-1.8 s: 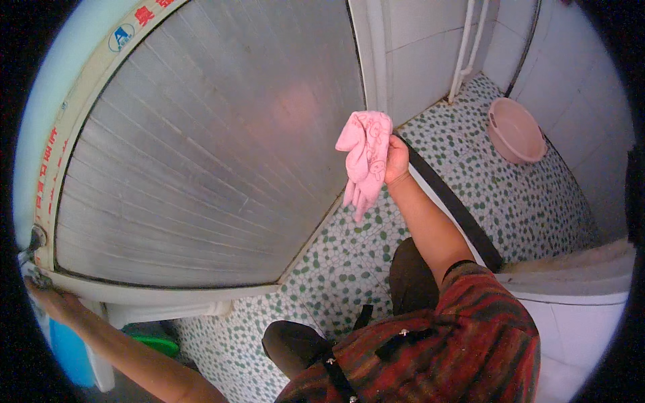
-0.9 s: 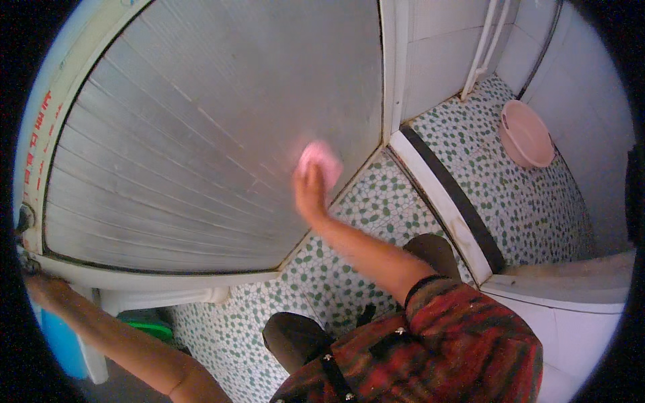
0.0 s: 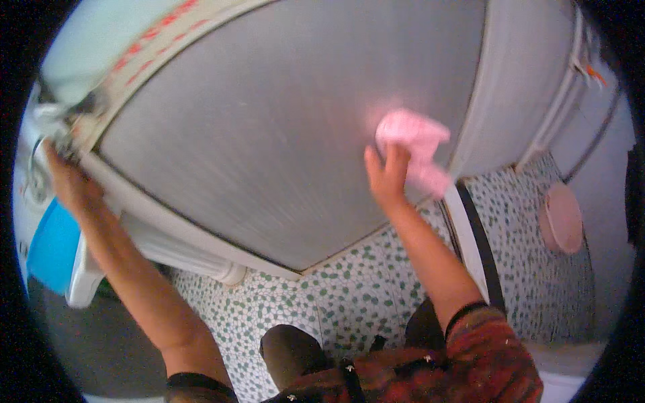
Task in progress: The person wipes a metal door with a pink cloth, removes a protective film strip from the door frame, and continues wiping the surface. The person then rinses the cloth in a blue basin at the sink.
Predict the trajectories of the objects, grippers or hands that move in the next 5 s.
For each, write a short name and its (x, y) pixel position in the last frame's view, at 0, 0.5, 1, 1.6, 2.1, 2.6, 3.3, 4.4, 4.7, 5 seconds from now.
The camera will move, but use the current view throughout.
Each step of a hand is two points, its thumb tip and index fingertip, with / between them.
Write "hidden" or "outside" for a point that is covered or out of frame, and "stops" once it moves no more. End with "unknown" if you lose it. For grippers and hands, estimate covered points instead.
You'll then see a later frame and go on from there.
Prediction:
pink cloth: (415, 141) (368, 148) (281, 72) (189, 161) (227, 131) (254, 91) (327, 68) (287, 259) (173, 259) (187, 243)
left hand: (53, 144)/(68, 134) (57, 147)/(86, 114) (138, 197)/(168, 178) (149, 194)/(175, 182) (145, 201)/(170, 183) (139, 214)/(164, 195) (135, 209)/(151, 190) (275, 253)/(267, 236) (165, 262)/(169, 248) (165, 236)/(174, 230)
right hand: (367, 152)/(381, 136) (358, 143)/(368, 116) (237, 116)/(244, 80) (175, 179)/(164, 153) (221, 107)/(211, 75) (259, 63)/(245, 34) (329, 21)/(326, 2) (345, 247)/(331, 238) outside outside

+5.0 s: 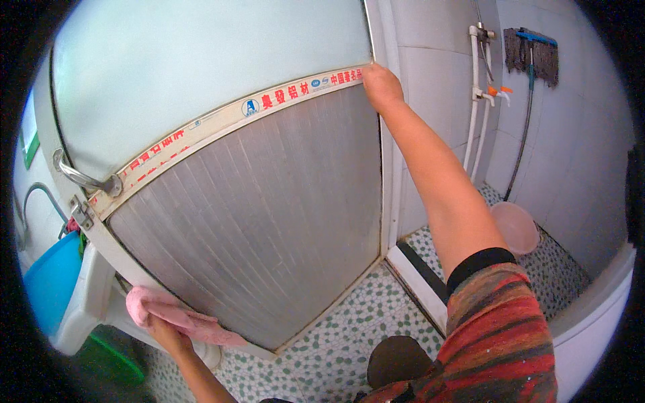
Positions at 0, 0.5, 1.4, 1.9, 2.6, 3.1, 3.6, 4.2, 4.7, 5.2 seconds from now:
left hand: (148, 304)/(155, 301) (152, 293)/(150, 289) (151, 291)/(146, 285) (157, 294)/(158, 291) (161, 287)/(162, 290) (162, 294)/(165, 291) (162, 302)/(166, 300) (162, 301)/(164, 297) stops
right hand: (371, 78)/(369, 75) (365, 79)/(362, 78) (372, 72)/(371, 76) (367, 70)/(367, 70) (377, 66)/(372, 75) (372, 64)/(372, 71) (385, 51)/(389, 77) (355, 56)/(359, 65) (356, 58)/(368, 70) (360, 70)/(357, 69)

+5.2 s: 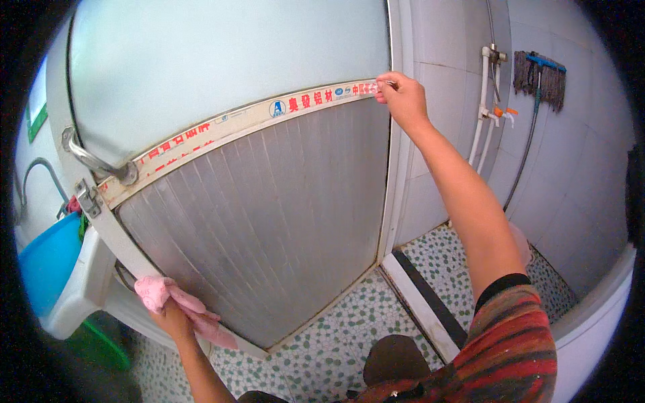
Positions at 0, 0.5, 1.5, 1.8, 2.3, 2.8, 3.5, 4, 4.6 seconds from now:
pink cloth: (173, 300) (176, 305) (177, 299) (178, 301) (180, 300) (176, 295) (179, 296) (178, 294) (183, 312)
white film strip with red lettering: (252, 117) (266, 114) (206, 173) (266, 137) (220, 232) (179, 313) (192, 261) (236, 351) (279, 313)
left hand: (163, 290)/(166, 286) (170, 293)/(168, 288) (171, 292)/(159, 281) (173, 293)/(159, 283) (173, 293)/(158, 280) (172, 287)/(159, 278) (173, 289)/(157, 277) (172, 285)/(158, 273) (182, 308)/(165, 289)
right hand: (381, 83)/(378, 82) (373, 125)/(364, 118) (248, 311)/(247, 293) (265, 128)/(278, 139) (205, 200)/(210, 210) (196, 344)/(208, 336) (145, 189)/(160, 202) (189, 321)/(207, 321) (253, 296)/(245, 292)

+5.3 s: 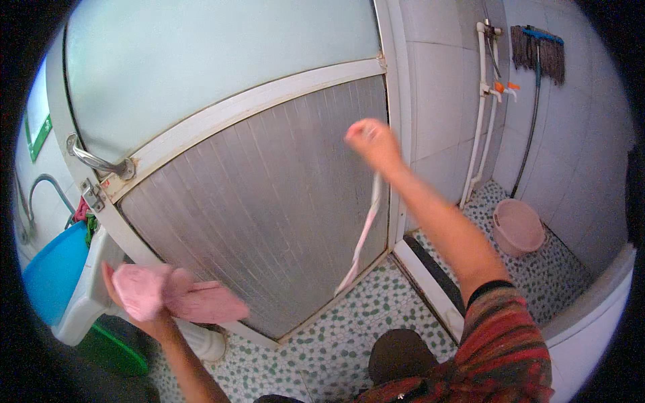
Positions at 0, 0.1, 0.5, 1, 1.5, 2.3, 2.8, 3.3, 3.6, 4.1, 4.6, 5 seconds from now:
pink cloth: (166, 292) (153, 287) (163, 277) (162, 276) (164, 274) (186, 296) (300, 286) (303, 276) (372, 148) (372, 100) (221, 150) (289, 140)
white film strip with red lettering: (371, 212) (395, 182) (385, 62) (398, 125) (434, 153) (404, 260) (324, 279) (341, 308) (380, 216) (403, 171) (300, 213) (316, 225)
left hand: (147, 278)/(127, 264) (130, 270)/(114, 257) (136, 265)/(139, 258) (136, 266)/(135, 256) (143, 262)/(147, 256) (184, 288)/(146, 276) (296, 281)/(276, 253) (286, 279)/(267, 242) (145, 272)/(125, 260) (131, 250)/(136, 249) stops
right hand: (346, 140)/(349, 137) (378, 95)/(382, 94) (381, 62)/(384, 63) (389, 60)/(394, 67) (383, 56)/(386, 60) (376, 230)/(374, 233) (312, 286)/(304, 284) (320, 259)/(313, 255) (385, 124)/(382, 129) (370, 79)/(375, 81) (216, 149)/(226, 131) (288, 103)/(293, 95)

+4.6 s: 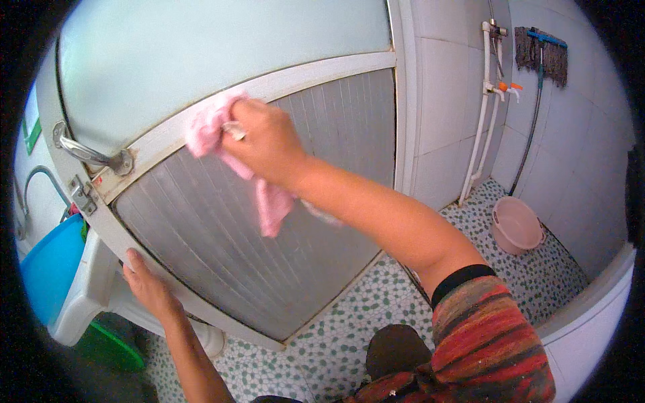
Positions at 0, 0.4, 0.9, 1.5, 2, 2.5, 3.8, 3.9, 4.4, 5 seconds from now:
pink cloth: (227, 141) (298, 132) (385, 108) (384, 120) (299, 86) (187, 146) (177, 175) (158, 209) (309, 149) (207, 213)
white film strip with red lettering: (312, 210) (325, 221) (372, 156) (373, 201) (337, 149) (275, 255) (282, 264) (240, 295) (326, 200) (229, 231)
left hand: (130, 252)/(135, 248) (130, 254)/(138, 249) (131, 251)/(136, 247) (137, 258)/(140, 255) (138, 261)/(142, 257) (132, 262)/(137, 257) (138, 270)/(144, 264) (138, 266)/(145, 261) (136, 259)/(145, 255) (134, 257)/(143, 252)
right hand: (222, 140)/(233, 121) (298, 93)/(304, 84) (406, 92)/(392, 86) (401, 91)/(389, 87) (306, 87)/(306, 86) (198, 165)/(198, 157) (193, 156)/(189, 146) (157, 181)/(157, 171) (310, 84)/(317, 72) (221, 228)/(220, 216)

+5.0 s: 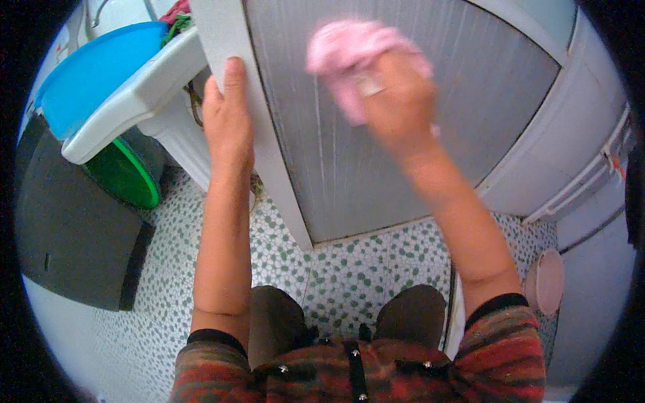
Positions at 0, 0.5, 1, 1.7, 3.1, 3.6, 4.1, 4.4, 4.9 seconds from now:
pink cloth: (358, 55) (333, 216) (360, 228) (362, 265) (310, 228) (315, 234) (317, 235) (293, 247) (237, 287)
white film strip with red lettering: (371, 87) (371, 241) (379, 276) (394, 230) (357, 234) (510, 231) hidden hidden hidden
left hand: (233, 60)/(241, 66) (231, 119)/(224, 107) (360, 238)/(352, 210) (362, 245)/(370, 251) (292, 199)/(312, 202) (307, 202)/(316, 208) (309, 211)/(319, 210) (277, 217)/(290, 225) (217, 259)/(225, 262)
right hand: (364, 79)/(370, 66) (365, 208)/(362, 201) (364, 227)/(356, 221) (401, 204)/(386, 201) (366, 239)/(360, 237) (529, 232)/(528, 228) (517, 277)/(514, 278) (393, 276)/(392, 272) (350, 272)/(343, 263)

